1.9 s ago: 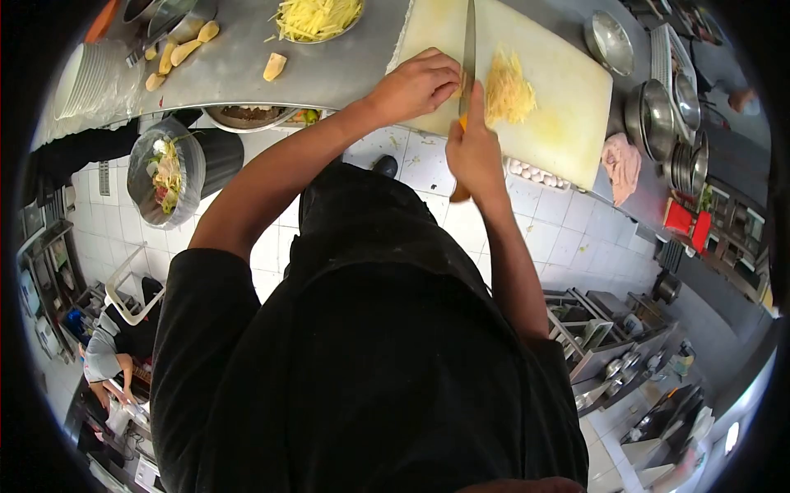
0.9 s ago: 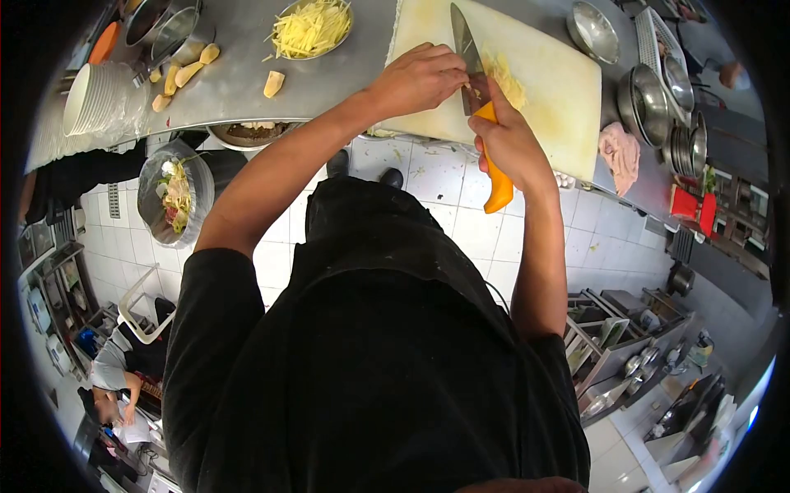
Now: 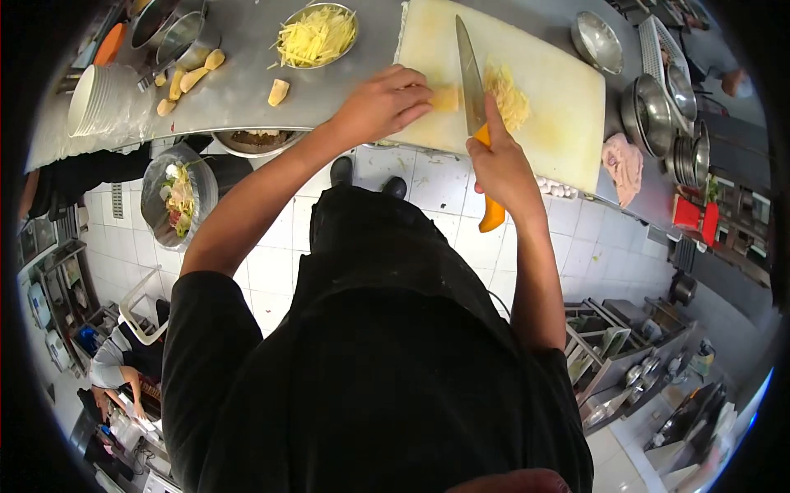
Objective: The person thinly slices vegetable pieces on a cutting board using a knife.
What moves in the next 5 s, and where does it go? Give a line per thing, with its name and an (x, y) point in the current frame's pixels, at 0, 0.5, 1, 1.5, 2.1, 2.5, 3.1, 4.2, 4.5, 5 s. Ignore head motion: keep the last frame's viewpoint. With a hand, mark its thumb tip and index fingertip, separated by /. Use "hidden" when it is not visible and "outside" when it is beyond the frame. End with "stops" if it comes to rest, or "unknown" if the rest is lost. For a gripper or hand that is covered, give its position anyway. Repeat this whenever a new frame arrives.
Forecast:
chef's knife with orange handle: (476, 113) (468, 121) (461, 113) (465, 125) (468, 122) (465, 75) (459, 92) (466, 109) (460, 115) (458, 116)
left hand: (421, 105)/(427, 97) (431, 98)/(448, 92) stops
right hand: (473, 144)/(491, 102) (464, 155)/(485, 110) (455, 153)/(476, 107) (458, 161)/(481, 111) (463, 157)/(486, 110) (461, 111)/(477, 71) (452, 124)/(471, 79) (462, 139)/(481, 95) (452, 145)/(476, 102) (450, 150)/(474, 104)

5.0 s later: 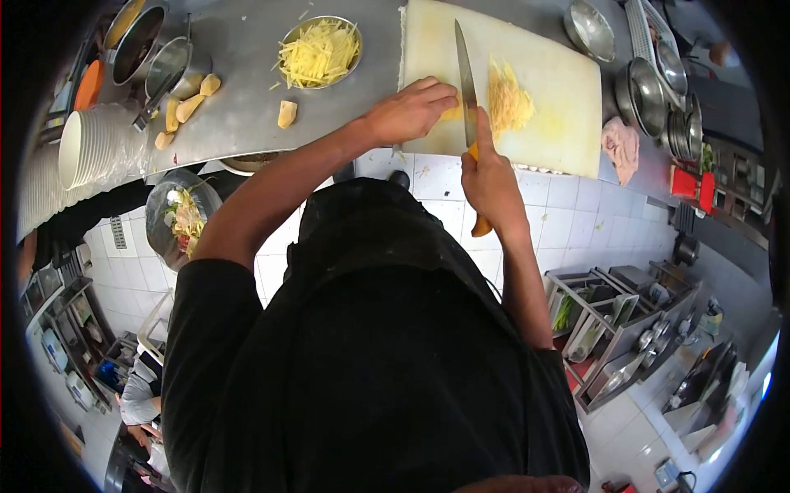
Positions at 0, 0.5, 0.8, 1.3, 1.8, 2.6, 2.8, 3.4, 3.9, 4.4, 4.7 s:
chef's knife with orange handle: (472, 124) (471, 91) (472, 129) (466, 93) (471, 129) (482, 124) (483, 124) (469, 125) (464, 105) (469, 133) (466, 131)
left hand: (432, 113)/(453, 101) (436, 113)/(453, 102) (436, 112)/(452, 102) (435, 114)/(454, 101) (440, 110)/(451, 101) (453, 109)/(459, 105) (432, 103)/(441, 99) (450, 111)/(453, 105) stops
right hand: (467, 158)/(485, 111) (470, 120)/(482, 78) (469, 161)/(487, 114) (460, 131)/(476, 87) (469, 159)/(486, 113) (481, 156)/(494, 109) (482, 157)/(494, 112) (464, 157)/(483, 110) (459, 140)/(478, 96) (464, 167)/(485, 119) (460, 165)/(481, 117)

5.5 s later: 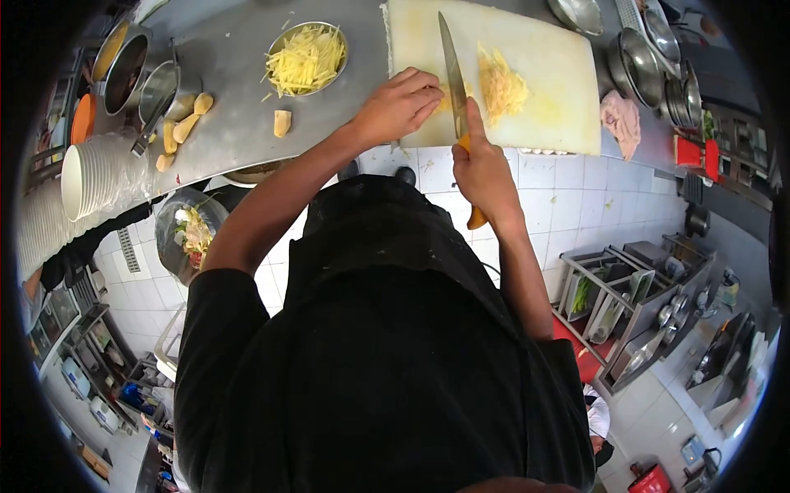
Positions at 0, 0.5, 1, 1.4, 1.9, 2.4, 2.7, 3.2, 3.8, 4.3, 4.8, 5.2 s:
chef's knife with orange handle: (460, 117) (463, 81) (472, 81) (465, 123) (455, 103) (459, 125) (458, 83) (454, 86) (452, 91) (468, 148) (453, 102) (460, 134)
left hand: (436, 104)/(437, 98) (441, 72)/(441, 67) (446, 74)/(444, 68) (427, 104)/(443, 97) (423, 108)/(442, 98) (424, 108)/(443, 96) (429, 105)/(441, 97) (430, 105)/(442, 98) (426, 104)/(443, 95) (426, 107)/(433, 100) (423, 105)/(436, 98) (420, 106)/(436, 96)
right hand: (459, 148)/(475, 101) (461, 112)/(476, 70) (471, 109)/(482, 65) (462, 155)/(477, 105) (453, 136)/(467, 89) (456, 159)/(472, 107) (457, 114)/(469, 70) (453, 117)/(466, 71) (450, 125)/(466, 78) (468, 181)/(482, 128) (450, 138)/(467, 89) (461, 165)/(474, 111)

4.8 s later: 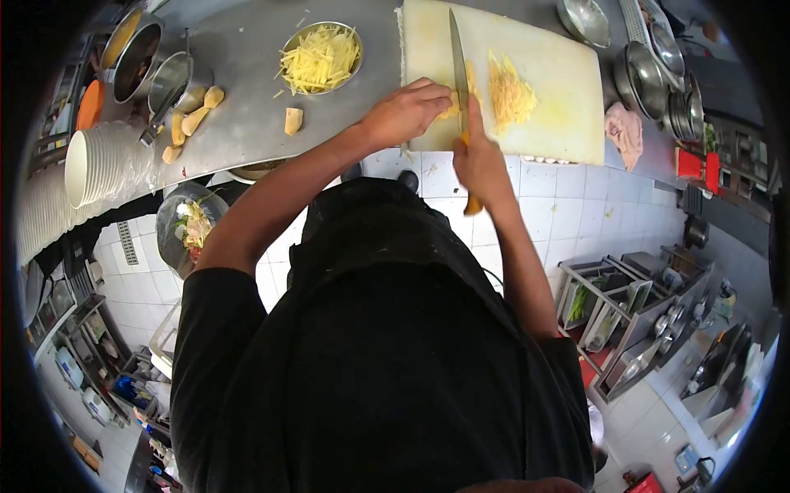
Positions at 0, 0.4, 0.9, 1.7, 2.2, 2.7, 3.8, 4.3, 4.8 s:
chef's knife with orange handle: (464, 108) (471, 140) (468, 99) (460, 99) (471, 112) (466, 81) (469, 96) (476, 76) (474, 120)
left hand: (435, 110)/(448, 103) (431, 111)/(447, 102) (433, 111)/(449, 104) (435, 112)/(447, 105) (438, 110)/(447, 103) (451, 107)/(454, 102) (457, 79)/(457, 76) (453, 76)/(454, 73) (440, 122)/(443, 101)
right hand: (460, 144)/(478, 96) (470, 170)/(485, 118) (468, 130)/(480, 84) (457, 131)/(472, 85) (470, 144)/(483, 98) (464, 115)/(479, 71) (469, 129)/(481, 84) (475, 103)/(486, 64) (470, 150)/(485, 107)

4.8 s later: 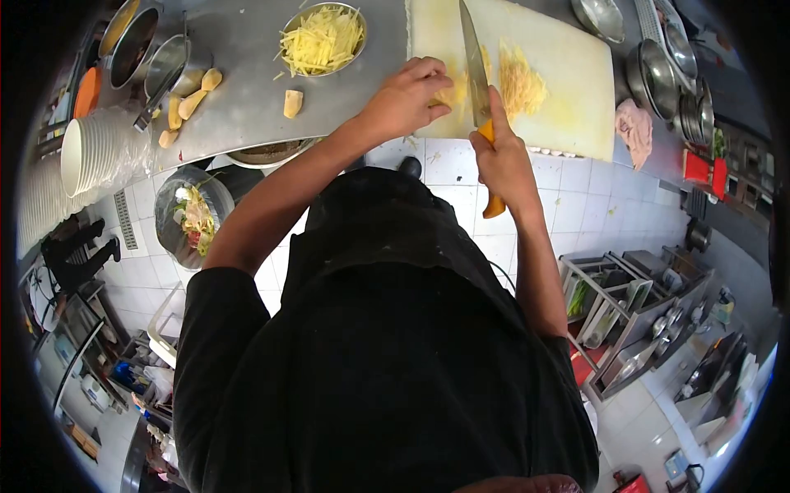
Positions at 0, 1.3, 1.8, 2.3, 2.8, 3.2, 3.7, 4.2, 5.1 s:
chef's knife with orange handle: (481, 107) (494, 131) (504, 123) (507, 154) (514, 242) (528, 230) (485, 107) (475, 104) (471, 94)
stack of pale yellow vegetable slices: (448, 94) (443, 91) (454, 88) (454, 93) (459, 93) (463, 86) (456, 92) (459, 100) hidden
left hand: (445, 108)/(449, 86) (440, 48)/(437, 41) (450, 95)/(460, 70) (450, 103)/(460, 82) (455, 92)/(464, 83) (457, 97)/(459, 90) (449, 95)/(450, 90) (457, 96)/(456, 90) (454, 97)/(457, 91)
right hand: (476, 138)/(494, 94) (487, 163)/(507, 119) (497, 154)/(516, 111) (504, 189)/(521, 142) (523, 286)/(525, 233) (528, 270)/(537, 221) (479, 138)/(496, 96) (467, 130)/(486, 87) (465, 122)/(483, 78)

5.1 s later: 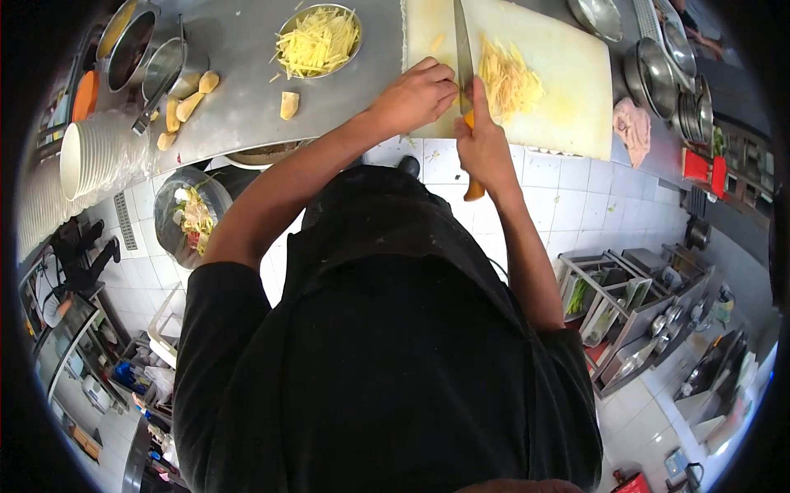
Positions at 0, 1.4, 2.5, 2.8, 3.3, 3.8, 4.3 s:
chef's knife with orange handle: (467, 94) (466, 100) (463, 76) (461, 104) (464, 76) (470, 100) (460, 102)
right hand: (461, 122)/(479, 78) (459, 131)/(477, 88) (456, 106)/(479, 67) (453, 133)/(475, 89) (454, 103)/(476, 65) (466, 126)/(484, 87) (453, 135)/(473, 90)

